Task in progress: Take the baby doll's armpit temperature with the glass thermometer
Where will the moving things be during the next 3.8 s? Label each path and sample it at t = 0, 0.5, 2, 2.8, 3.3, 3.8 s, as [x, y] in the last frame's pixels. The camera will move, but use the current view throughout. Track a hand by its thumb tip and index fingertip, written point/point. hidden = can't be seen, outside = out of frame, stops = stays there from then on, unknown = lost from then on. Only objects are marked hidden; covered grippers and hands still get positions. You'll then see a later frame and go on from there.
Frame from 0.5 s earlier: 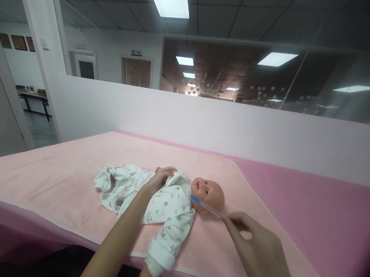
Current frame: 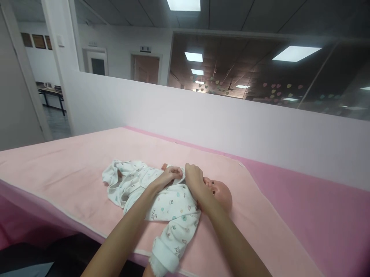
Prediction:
left hand: [182, 176]/[182, 175] [182, 169]/[178, 174] [183, 173]/[176, 177] [184, 172]/[175, 176] [182, 170]/[176, 173] [104, 158]/[100, 162]
right hand: [181, 168]/[184, 170] [193, 184]/[192, 190] [225, 182]/[221, 176] [224, 182]/[217, 183] stops

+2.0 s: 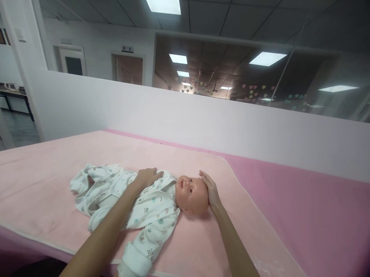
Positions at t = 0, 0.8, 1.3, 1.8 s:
left hand: [163, 172]/[156, 177] [163, 171]/[156, 175] [162, 168]/[157, 172] [73, 164]/[68, 169]
right hand: [202, 176]/[199, 171] [200, 176]/[195, 178] stops

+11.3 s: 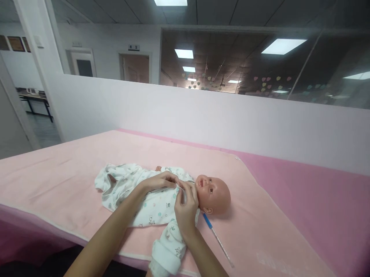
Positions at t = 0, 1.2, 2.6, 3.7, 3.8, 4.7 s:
left hand: [177, 187]/[182, 187] [174, 188]/[179, 183] [178, 188]/[181, 184] [166, 198]/[168, 192] [167, 197]/[169, 192] [165, 194]/[170, 192]
right hand: [183, 188]/[177, 182] [179, 190]/[178, 185] [182, 187]/[178, 183] [171, 194]/[169, 193] stops

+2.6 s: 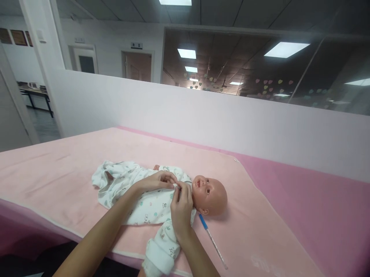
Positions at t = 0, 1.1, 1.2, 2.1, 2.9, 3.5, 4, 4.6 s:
left hand: [175, 187]/[178, 184] [162, 196]/[165, 191] [163, 196]/[166, 191] [162, 193]/[166, 191] [158, 194]/[162, 189] [157, 193]/[162, 191] [156, 194]/[160, 193] [156, 195]/[160, 194]
right hand: [178, 187]/[175, 182] [167, 194]/[165, 192] stops

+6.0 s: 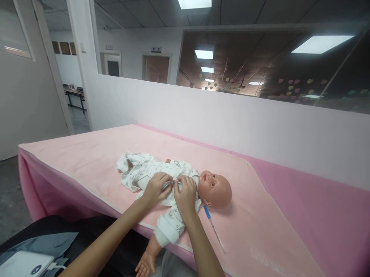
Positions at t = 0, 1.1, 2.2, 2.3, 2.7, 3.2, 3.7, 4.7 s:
glass thermometer with blue end: [214, 229] [214, 229] [214, 229] [214, 229] [214, 229] [214, 229] [216, 231] [196, 164]
left hand: [171, 183]/[172, 183] [156, 184]/[160, 176] [154, 181]/[158, 183] [154, 181]/[158, 183] [153, 180]/[157, 180] [156, 181]/[161, 178] [155, 182]/[159, 180] [153, 182]/[158, 180]
right hand: [178, 180]/[177, 183] [161, 183]/[161, 180] [164, 179]/[164, 180] [164, 178]/[164, 180] [166, 177]/[165, 180] [167, 179]/[163, 180] [216, 236]/[220, 233] [205, 151]/[219, 162]

